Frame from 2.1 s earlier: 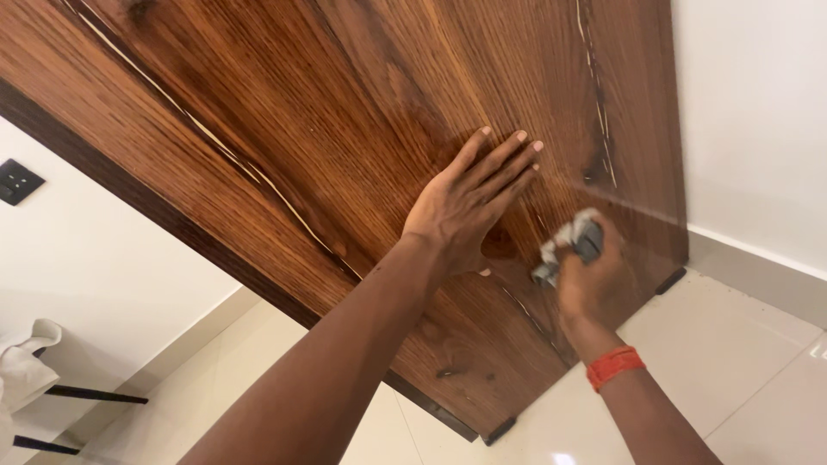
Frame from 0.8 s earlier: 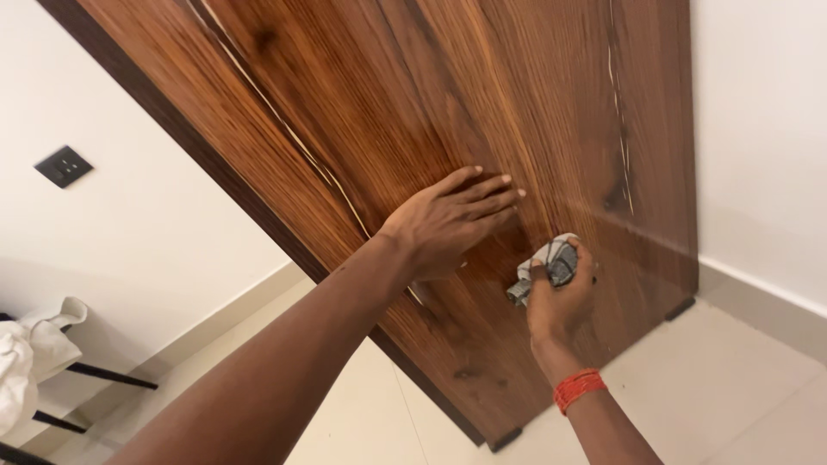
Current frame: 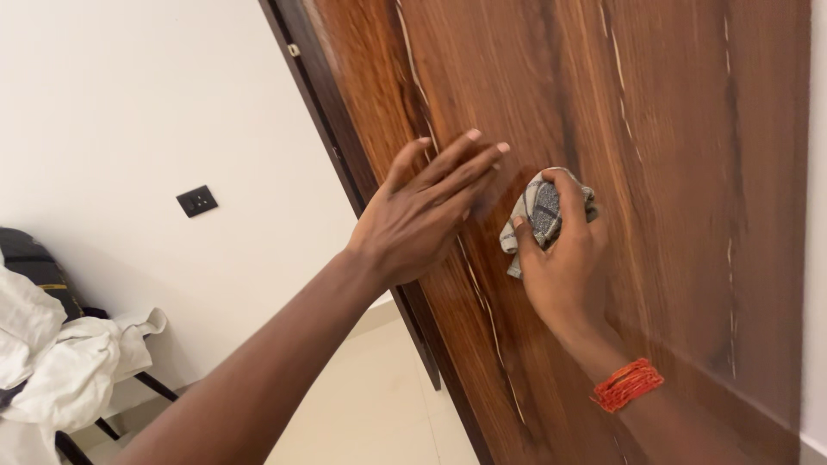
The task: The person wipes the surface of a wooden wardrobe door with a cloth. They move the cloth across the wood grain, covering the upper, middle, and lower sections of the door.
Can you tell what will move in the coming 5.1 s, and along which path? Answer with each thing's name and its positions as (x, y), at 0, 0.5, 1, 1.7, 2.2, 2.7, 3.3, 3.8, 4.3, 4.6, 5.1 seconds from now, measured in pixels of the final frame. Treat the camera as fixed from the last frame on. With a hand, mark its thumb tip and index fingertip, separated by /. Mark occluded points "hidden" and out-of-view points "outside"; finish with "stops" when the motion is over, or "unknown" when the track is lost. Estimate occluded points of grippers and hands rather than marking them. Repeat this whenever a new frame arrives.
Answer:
grey plaid cloth: (543, 214) (426, 128) (423, 178) (393, 126) (340, 70) (372, 270) (366, 348) (365, 343) (335, 372) (340, 375) (374, 402)
left hand: (465, 212)/(500, 163) (410, 155)/(292, 92) (359, 132)/(303, 110) (305, 135)/(308, 114) (324, 150)/(327, 140) (311, 241)/(374, 241) (329, 323)/(329, 324) (326, 314)/(364, 314) (318, 348)/(315, 340) (294, 364)/(288, 348) (377, 452)/(348, 376)
right hand: (516, 220)/(546, 171) (424, 174)/(398, 95) (448, 231)/(391, 179) (422, 167)/(362, 132) (352, 114)/(310, 41) (386, 233)/(365, 233) (416, 328)/(394, 315) (370, 359)/(362, 332) (356, 367)/(371, 332) (359, 364)/(366, 345) (369, 324)/(372, 330)

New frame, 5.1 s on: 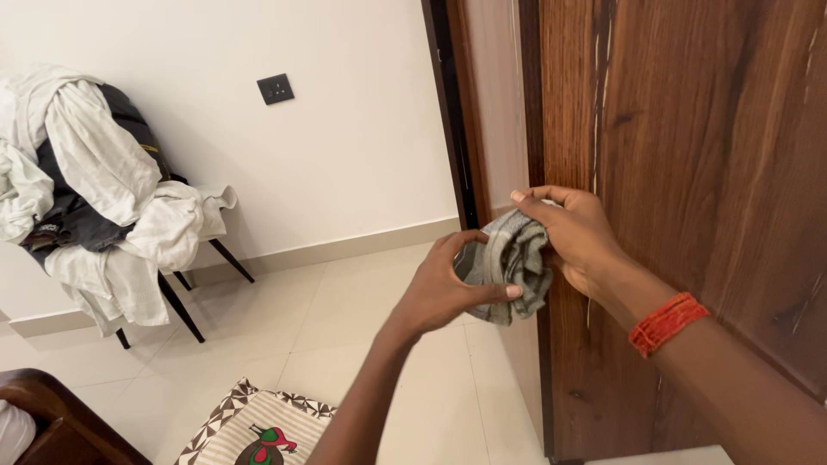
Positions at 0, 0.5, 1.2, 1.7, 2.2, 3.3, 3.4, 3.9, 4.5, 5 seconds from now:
grey plaid cloth: (507, 261) (488, 271) (483, 281) (495, 282) (510, 277) (512, 261) (515, 264) (522, 259) (539, 245) (520, 265)
left hand: (508, 295)/(478, 242) (463, 250)/(466, 247) (486, 198)/(488, 197) (448, 271)/(452, 265) (428, 259)/(420, 256) (419, 238)/(453, 249) (413, 241)/(454, 250) (504, 238)/(505, 242) (485, 255)/(484, 228) (472, 266)/(490, 256)
right hand: (519, 197)/(514, 205) (529, 223)/(525, 211) (521, 281)/(511, 257) (533, 257)/(521, 257) (559, 249)/(551, 239) (593, 206)/(568, 216) (599, 206)/(574, 227) (537, 234)/(516, 234) (574, 211)/(557, 194) (568, 241)/(558, 226)

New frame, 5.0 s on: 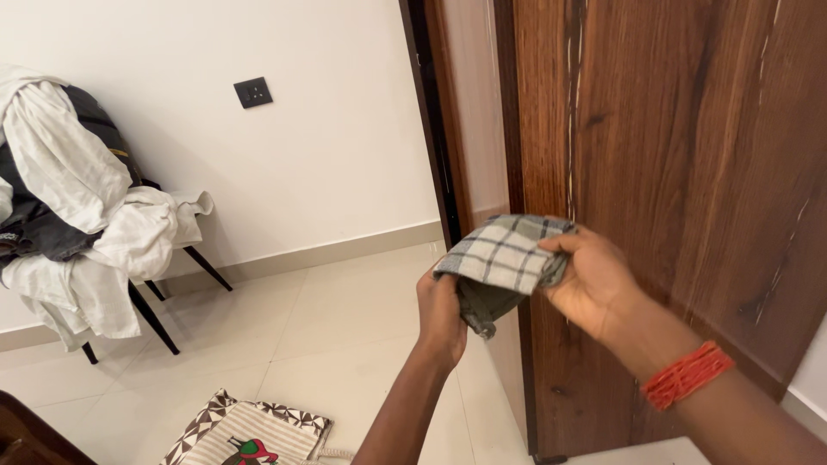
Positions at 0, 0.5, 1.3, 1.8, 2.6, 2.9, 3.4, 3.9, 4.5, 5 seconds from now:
grey plaid cloth: (501, 262) (493, 265) (461, 302) (492, 278) (496, 271) (495, 284) (509, 309) (510, 327) (509, 335) (512, 349)
left hand: (455, 265)/(471, 254) (454, 269)/(478, 250) (443, 293)/(467, 279) (479, 266)/(473, 262) (486, 272)/(481, 257) (485, 285)/(481, 264) (492, 295)/(485, 280) (496, 305)/(495, 294) (496, 310)/(500, 301) (500, 323)/(504, 323)
right hand: (547, 237)/(536, 223) (529, 272)/(537, 256) (481, 286)/(487, 258) (505, 241)/(502, 199) (518, 254)/(524, 217) (547, 290)/(616, 269) (569, 309)/(633, 324) stops

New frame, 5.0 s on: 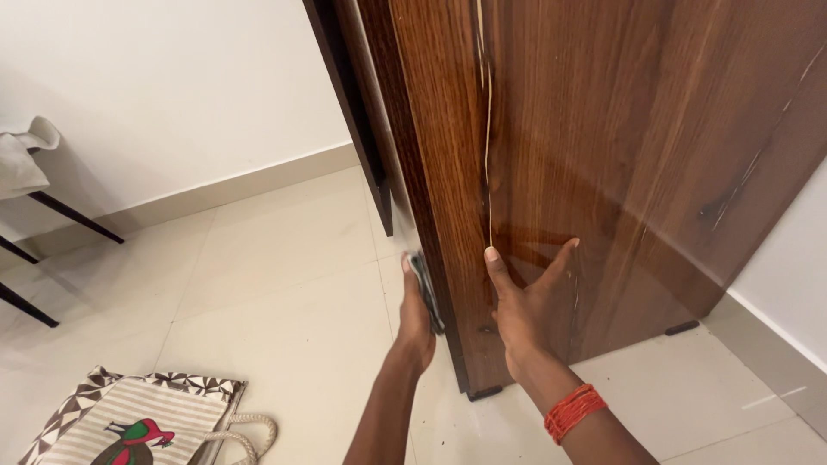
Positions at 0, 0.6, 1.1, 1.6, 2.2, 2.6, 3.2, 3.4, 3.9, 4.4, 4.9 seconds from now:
grey plaid cloth: (426, 292) (427, 285) (429, 296) (435, 317) (439, 335) (440, 342) (446, 361) (445, 358) (436, 328) (413, 265) (376, 177)
left hand: (406, 263)/(418, 258) (403, 255)/(431, 258) (409, 261)/(449, 267) (418, 285)/(451, 290) (422, 303)/(450, 310) (425, 305)/(453, 317) (432, 325)/(454, 340) (432, 325)/(457, 340) (421, 299)/(451, 304) (396, 235)/(399, 222) (381, 187)/(368, 155)
right hand: (485, 245)/(576, 244) (484, 250)/(576, 243) (488, 253)/(577, 244) (486, 252)/(575, 243) (484, 252)/(574, 246) (484, 253)/(574, 244) (489, 251)/(575, 247) (490, 251)/(578, 245) (487, 252)/(576, 245) (479, 249)/(572, 240) (376, 275)/(395, 227)

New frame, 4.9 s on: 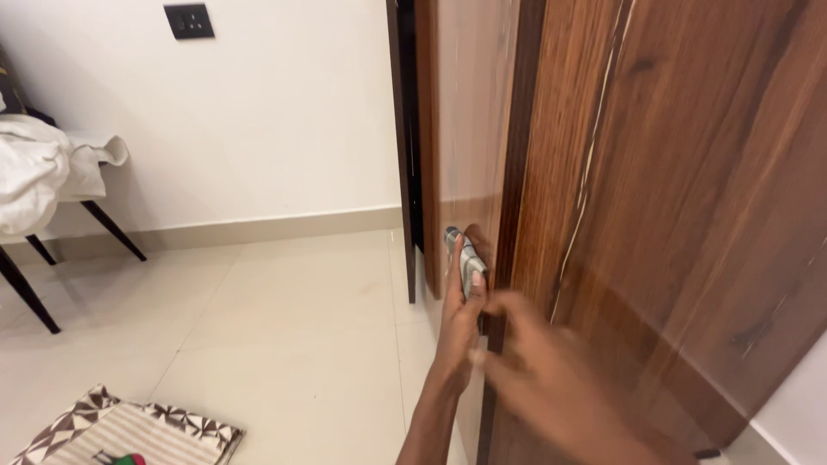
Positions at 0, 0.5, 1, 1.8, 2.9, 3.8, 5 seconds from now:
grey plaid cloth: (468, 261) (455, 230) (456, 206) (444, 167) (462, 267) (460, 310) (459, 360)
left hand: (477, 271)/(458, 240) (431, 281)/(430, 264) (457, 297)/(454, 277) (453, 300)/(446, 286) (456, 356)/(451, 337) (452, 392)/(475, 399) (441, 397)/(450, 378)
right hand: (472, 348)/(484, 308) (424, 281)/(425, 266) (458, 287)/(443, 240) (444, 231)/(443, 192) (461, 332)/(449, 291) (464, 373)/(445, 330) (460, 423)/(452, 383)

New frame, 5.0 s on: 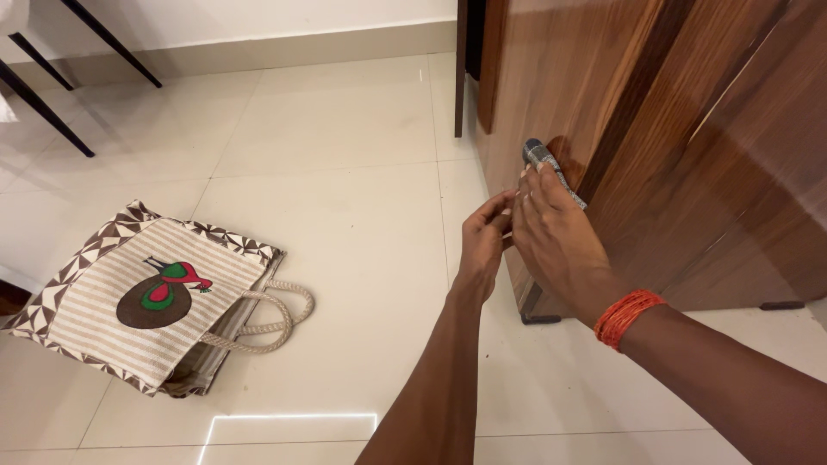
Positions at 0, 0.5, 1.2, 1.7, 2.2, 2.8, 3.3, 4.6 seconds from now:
grey plaid cloth: (543, 161) (538, 184) (523, 236) (522, 244) (536, 187) (569, 70) outside hidden
left hand: (505, 213)/(517, 194) (504, 230)/(517, 213) (498, 271)/(508, 260) (500, 296)/(509, 279) (512, 252)/(521, 225) (518, 157)/(536, 131) (538, 5)/outside unknown
right hand: (533, 236)/(528, 190) (535, 258)/(521, 211) (523, 300)/(512, 254) (529, 307)/(517, 268) (538, 263)/(528, 216) (566, 173)/(572, 128) (610, 33)/outside unknown

